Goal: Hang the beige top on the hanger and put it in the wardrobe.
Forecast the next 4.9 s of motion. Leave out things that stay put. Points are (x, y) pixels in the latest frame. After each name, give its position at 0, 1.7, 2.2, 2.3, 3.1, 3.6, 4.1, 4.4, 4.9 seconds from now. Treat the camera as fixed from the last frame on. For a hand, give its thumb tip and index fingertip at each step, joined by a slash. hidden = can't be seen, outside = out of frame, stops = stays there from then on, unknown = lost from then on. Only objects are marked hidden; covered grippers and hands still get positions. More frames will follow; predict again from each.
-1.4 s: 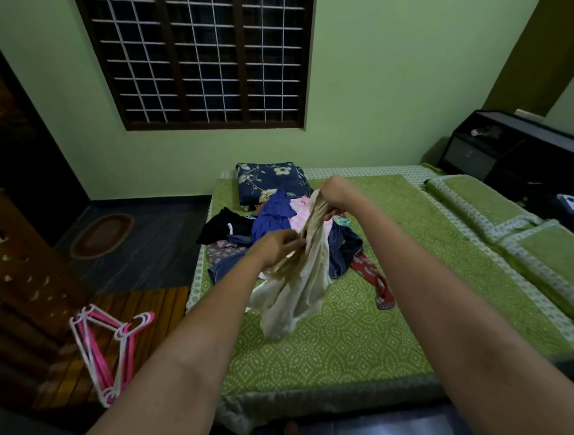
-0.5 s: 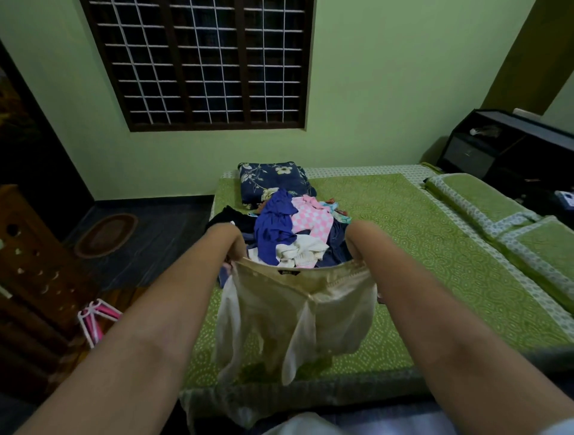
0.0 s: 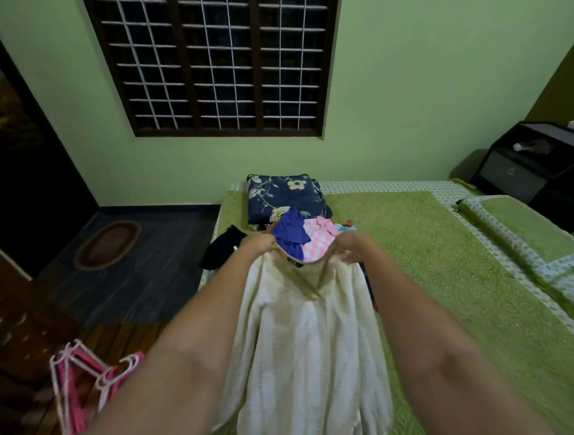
beige striped top: (307, 345) (290, 358) (290, 358) (290, 358) (290, 358) (299, 354) (299, 342) (302, 315) (314, 262)
white plastic hanger: (85, 381) (104, 380) (274, 314) (307, 316) (337, 318) (332, 321) (304, 289) (311, 264) (335, 202)
left hand: (273, 240)/(266, 241) (87, 374)/(92, 351) (271, 303)/(270, 303) (297, 304)/(296, 297) (296, 313)/(298, 306) (274, 300)/(273, 295) (292, 298)/(286, 284) (296, 261)/(290, 263) (317, 196)/(307, 202)
right hand: (335, 242)/(337, 242) (143, 341)/(143, 344) (289, 298)/(287, 304) (317, 303)/(316, 311) (351, 306)/(351, 316) (343, 308)/(345, 319) (303, 279)/(306, 291) (309, 254)/(311, 264) (315, 215)/(320, 229)

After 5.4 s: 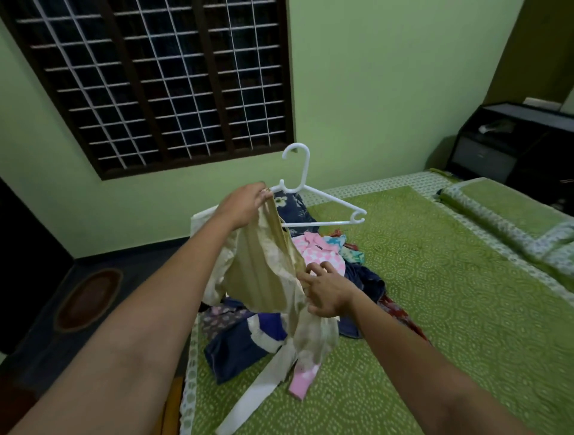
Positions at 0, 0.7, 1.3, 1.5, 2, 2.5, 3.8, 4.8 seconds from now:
beige striped top: (269, 274) (263, 312) (310, 311) (320, 313) (359, 317) (484, 345) outside hidden
white plastic hanger: (294, 199) (267, 246) (318, 244) (332, 247) (381, 250) (558, 261) hidden hidden
left hand: (271, 192)/(263, 201) (240, 245)/(231, 253) (280, 240)/(281, 245) (294, 242)/(293, 246) (344, 240)/(347, 243) (502, 239)/(495, 246) outside unknown
right hand: (305, 303)/(316, 297) (359, 292)/(360, 288) (413, 281)/(408, 288) (425, 289)/(424, 281) (442, 294)/(441, 285) outside unknown

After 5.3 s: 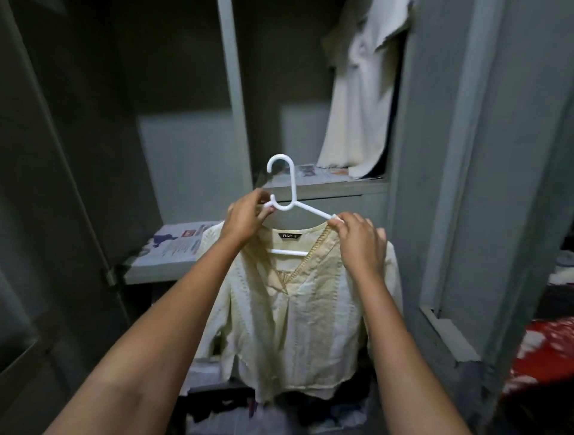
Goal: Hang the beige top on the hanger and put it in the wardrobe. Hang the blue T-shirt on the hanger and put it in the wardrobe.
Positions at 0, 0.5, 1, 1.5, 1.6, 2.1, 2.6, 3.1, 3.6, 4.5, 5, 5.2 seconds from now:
beige striped top: (300, 309) (283, 185) (300, 90) (310, 83) (311, 81) (313, 83) (313, 83) (313, 83) (313, 83) hidden hidden hidden
white plastic hanger: (289, 211) (341, 52) outside outside outside outside outside outside hidden hidden hidden hidden
left hand: (274, 207)/(270, 198) (253, 120)/(243, 92) (266, 50)/(243, 5) (274, 36)/outside (274, 36)/outside (269, 46)/(236, 2) (248, 135)/(229, 113) (249, 178)/(249, 178) outside/(557, 303) unknown
right hand: (336, 216)/(336, 220) (394, 37)/(403, 53) outside outside outside (347, 35)/(357, 5) (307, 153)/(327, 159) (331, 197)/(356, 206) unknown

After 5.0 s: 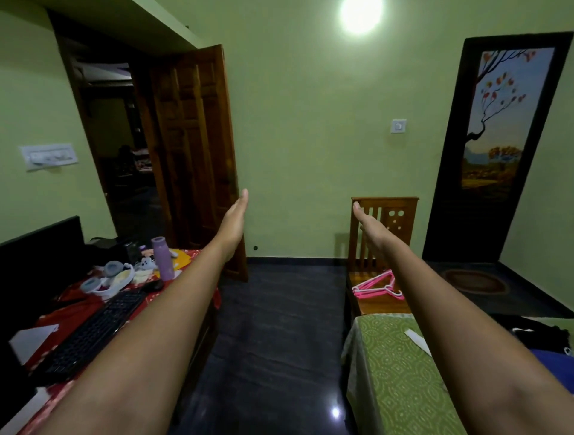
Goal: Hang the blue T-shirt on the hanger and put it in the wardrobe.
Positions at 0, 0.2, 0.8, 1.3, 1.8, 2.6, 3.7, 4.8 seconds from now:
blue Cambridge T-shirt: (556, 368) (556, 368) (556, 368) (556, 368) (556, 368) (556, 368) (551, 252) (520, 242)
left hand: (246, 190)/(245, 192) (265, 167)/(263, 170) (351, 151)/(352, 155) (441, 147)/(451, 151) (468, 163)/(481, 169) (517, 321)/(516, 324) (567, 237)/outside (512, 216)/(535, 206)
right hand: (351, 201)/(358, 211) (349, 178)/(353, 187) (414, 159)/(423, 169) (506, 175)/(529, 194) (530, 198)/(558, 222) (542, 356)/(556, 371) outside/(571, 212) (551, 206)/(556, 205)

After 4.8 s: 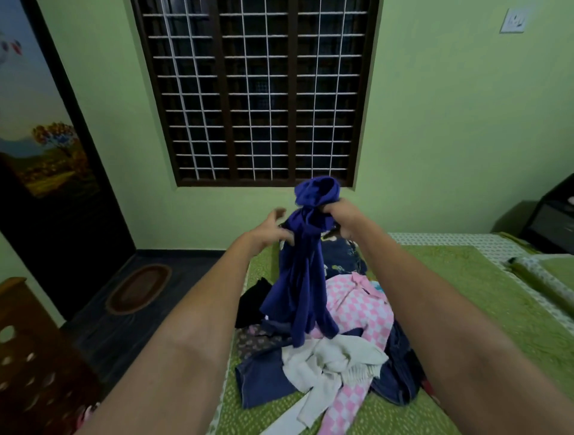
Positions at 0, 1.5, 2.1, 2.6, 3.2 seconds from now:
blue Cambridge T-shirt: (303, 265) (343, 345) (331, 329) (317, 386) outside
left hand: (295, 243)/(290, 215) (330, 228)/(316, 259) (294, 272)/(294, 264) (242, 369)/(242, 380) (254, 322)/(260, 323)
right hand: (319, 210)/(315, 205) (319, 245)/(327, 252) (366, 256)/(364, 259) (406, 385)/(410, 375) (418, 310)/(418, 343)

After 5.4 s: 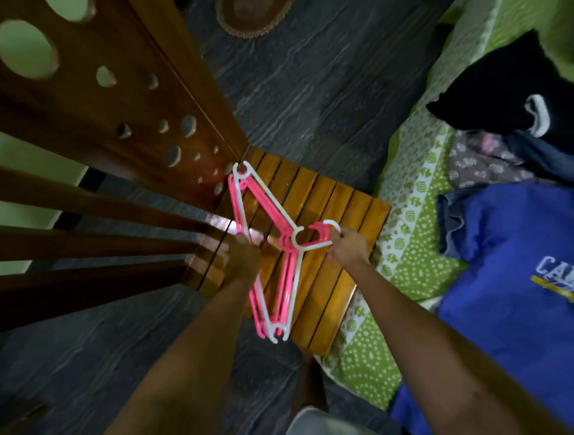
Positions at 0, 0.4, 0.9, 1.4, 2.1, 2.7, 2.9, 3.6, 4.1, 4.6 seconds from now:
blue Cambridge T-shirt: (525, 305) (525, 305) (525, 305) (542, 338) outside outside outside hidden hidden hidden
white plastic hanger: (274, 251) (482, 253) outside outside outside hidden hidden hidden hidden hidden
left hand: (259, 249)/(244, 244) (451, 255)/(444, 251) outside outside outside unknown
right hand: (333, 228)/(332, 241) (521, 238)/(524, 248) outside outside outside unknown

